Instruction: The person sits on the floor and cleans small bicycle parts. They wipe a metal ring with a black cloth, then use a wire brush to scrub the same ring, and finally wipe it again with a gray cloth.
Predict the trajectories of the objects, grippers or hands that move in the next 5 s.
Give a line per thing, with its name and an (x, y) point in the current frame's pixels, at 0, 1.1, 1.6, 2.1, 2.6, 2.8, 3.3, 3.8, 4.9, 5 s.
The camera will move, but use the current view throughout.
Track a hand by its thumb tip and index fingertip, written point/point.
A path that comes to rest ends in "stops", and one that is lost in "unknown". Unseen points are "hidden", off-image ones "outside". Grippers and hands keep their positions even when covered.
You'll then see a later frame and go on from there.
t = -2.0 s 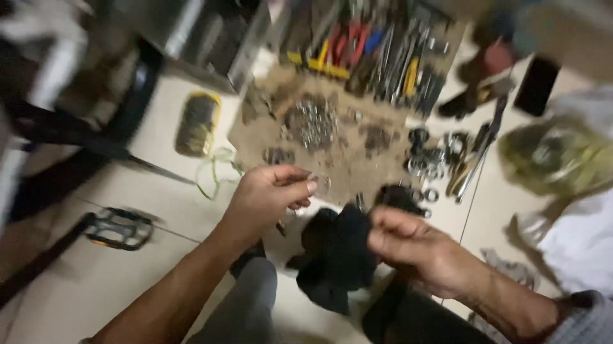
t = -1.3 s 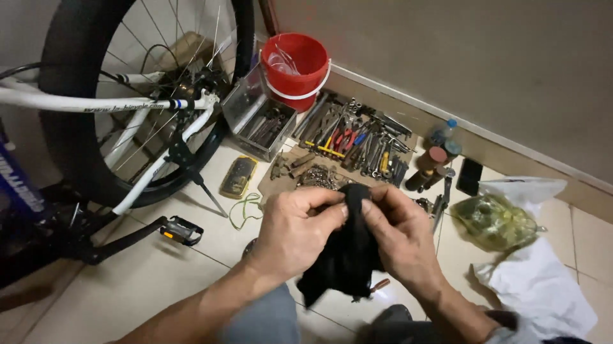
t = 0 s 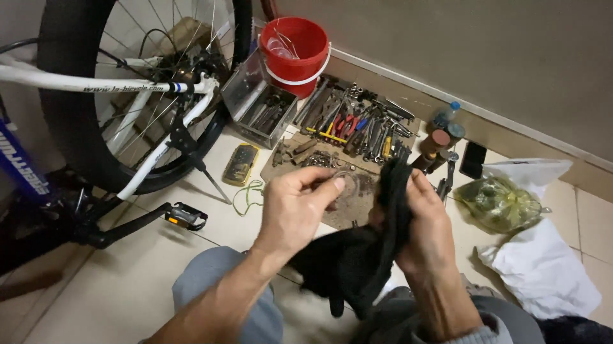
metal ring: (345, 184) hidden (352, 189) (355, 189) (354, 184) (352, 186) (360, 201) (363, 200) (364, 194) (369, 199)
black cloth: (356, 250) (352, 235) (354, 236) (355, 238) (358, 233) (354, 243) (366, 239) (363, 239) (366, 238) (370, 238)
left hand: (341, 183)/(342, 176) (355, 190)/(359, 192) (347, 190)/(352, 195) (349, 189)/(354, 194) (348, 186)/(354, 189) (341, 180)/(347, 181) (360, 204)/(363, 200) (361, 205)/(366, 198) (366, 201)/(364, 187) (367, 203)/(368, 196)
right hand: (400, 173)/(390, 175) (362, 188)/(357, 188) (373, 186)/(367, 185) (373, 176)/(359, 183) (374, 185)/(364, 186) (388, 183)/(373, 184) (394, 177)/(377, 182) (383, 187)/(373, 203) (384, 184)/(371, 197) (388, 186)/(376, 204)

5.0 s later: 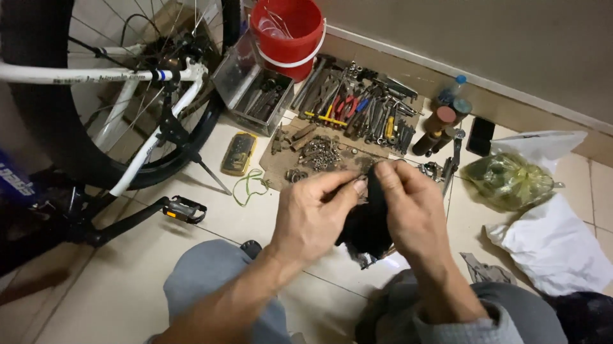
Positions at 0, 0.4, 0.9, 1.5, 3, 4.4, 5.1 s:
metal ring: (364, 180) (362, 179) (360, 177) (357, 176) (355, 174) (363, 185) (362, 195)
black cloth: (367, 222) (352, 227) (358, 232) (353, 221) (361, 229) (372, 219) (369, 239)
left hand: (361, 185)/(363, 176) (357, 182)/(356, 179) (355, 183)/(352, 174) (356, 185)/(355, 180) (356, 178)/(358, 174) (368, 193)/(367, 179) (365, 202)/(371, 192)
right hand: (384, 165)/(373, 185) (365, 179)/(370, 168) (388, 161)/(377, 169) (368, 182)/(361, 179) (372, 175)/(365, 184) (381, 176)/(387, 159) (371, 189)/(368, 182)

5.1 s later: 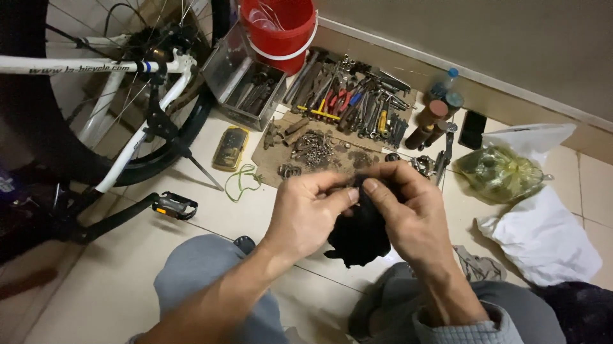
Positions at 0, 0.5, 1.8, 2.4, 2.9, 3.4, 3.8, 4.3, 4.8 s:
metal ring: (352, 185) (353, 184) (353, 178) (354, 183) (349, 175) (360, 182) (355, 175) (345, 167) (356, 174)
black cloth: (359, 229) (360, 231) (353, 223) (366, 207) (344, 217) (352, 212) (378, 209) (355, 246) (365, 245)
left hand: (355, 193)/(361, 182) (351, 190)/(363, 178) (353, 183)/(360, 179) (352, 186)/(359, 182) (358, 182)/(363, 177) (364, 184)/(363, 176) (351, 173)/(351, 166) (343, 164)/(347, 157) (352, 174)/(356, 163)
right hand: (361, 179)/(358, 172) (358, 189)/(361, 172) (368, 166)/(363, 172) (392, 152)/(385, 157) (364, 178)/(364, 171) (373, 198)/(360, 189) (413, 186)/(400, 185) (394, 232)/(388, 224) (390, 262)/(392, 230)

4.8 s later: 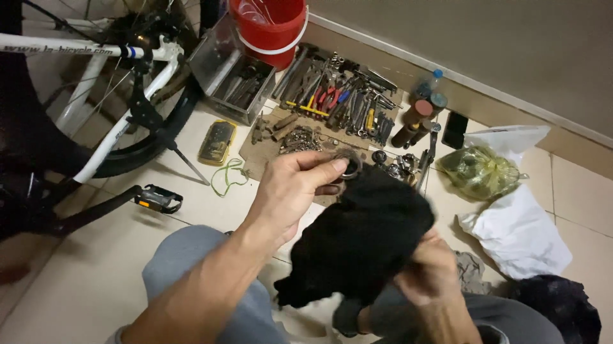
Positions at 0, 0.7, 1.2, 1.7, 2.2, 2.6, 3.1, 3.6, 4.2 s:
metal ring: (348, 166) (362, 188) (371, 200) (370, 197) (373, 197) (375, 197) (378, 197) hidden hidden
black cloth: (354, 237) (354, 235) (359, 238) (354, 221) (359, 236) (366, 235) (368, 230) (363, 233) (367, 229)
left hand: (344, 165)/(347, 156) (359, 197)/(364, 192) (371, 193)/(370, 173) (347, 177)/(349, 173) (365, 203)/(356, 224) (364, 191)/(349, 222) (365, 197)/(362, 217) (365, 205)/(365, 217) (364, 198)/(366, 210)
right hand: (379, 254)/(380, 223) (373, 202)/(367, 195) (386, 195)/(380, 199) (382, 196)/(379, 201) (376, 201)/(374, 205) (390, 191)/(385, 195) (387, 197)/(381, 203) (381, 204)/(380, 193) (390, 190)/(389, 176)

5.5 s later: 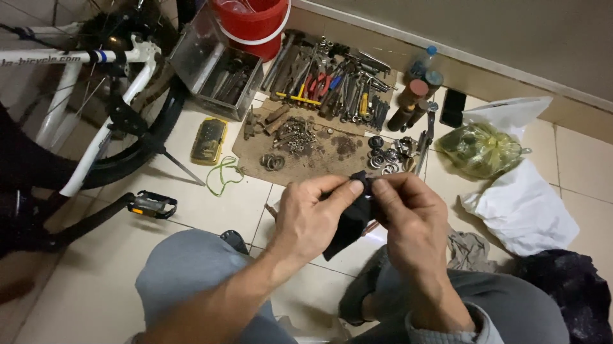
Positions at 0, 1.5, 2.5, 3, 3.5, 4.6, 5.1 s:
metal ring: (370, 188) (377, 192) (371, 186) (369, 184) hidden (380, 185) (385, 190)
black cloth: (349, 220) (363, 226) (358, 210) (355, 205) (361, 212) (373, 205) (374, 212)
left hand: (361, 190)/(366, 200) (367, 205)/(369, 209) (355, 188)/(363, 193) (356, 186)/(359, 196) (365, 193)/(369, 205) (370, 188)/(373, 196) (369, 197)/(370, 205)
right hand: (375, 178)/(367, 179) (384, 190)/(383, 190) (374, 187)/(373, 192) (367, 186)/(366, 190) (373, 182)/(368, 188) (382, 189)/(379, 191) (389, 188)/(383, 184)

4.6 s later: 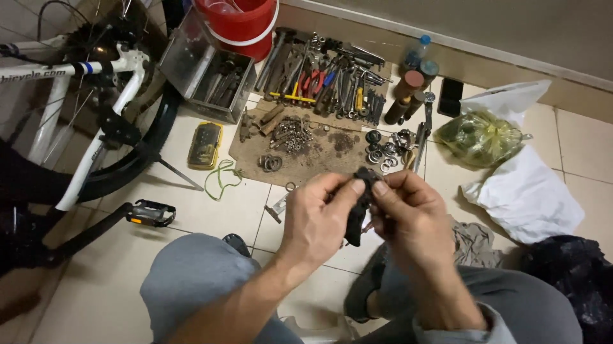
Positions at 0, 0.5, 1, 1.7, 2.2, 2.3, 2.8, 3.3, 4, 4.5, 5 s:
metal ring: (374, 181) (379, 186) (403, 189) (418, 191) (397, 181) (390, 189) stops
black cloth: (359, 205) (361, 210) (348, 214) (293, 252) (290, 233) (291, 231) (298, 240) (309, 245) stops
gray cloth: (474, 246) (474, 246) (474, 246) (474, 246) (474, 246) (474, 246) (474, 246) (474, 246) (476, 252) (464, 260) (477, 258)
left hand: (362, 185)/(366, 193) (363, 195)/(365, 202) (346, 195)/(355, 191) (278, 231)/(285, 238) (295, 223)/(293, 232) (299, 226)/(296, 233) (309, 229)/(305, 233) (309, 221)/(309, 223) (312, 177)/(316, 182) (325, 187)/(330, 176) (412, 214)/(408, 215)
right hand: (376, 185)/(373, 187) (383, 183)/(377, 180) (471, 178)/(481, 189) (424, 191)/(423, 192) (399, 167)/(400, 167) (394, 165)/(397, 165) (318, 243)/(312, 240) (334, 227)/(328, 217) (444, 264)/(456, 267) (446, 272)/(444, 271) (534, 255)/(535, 261)

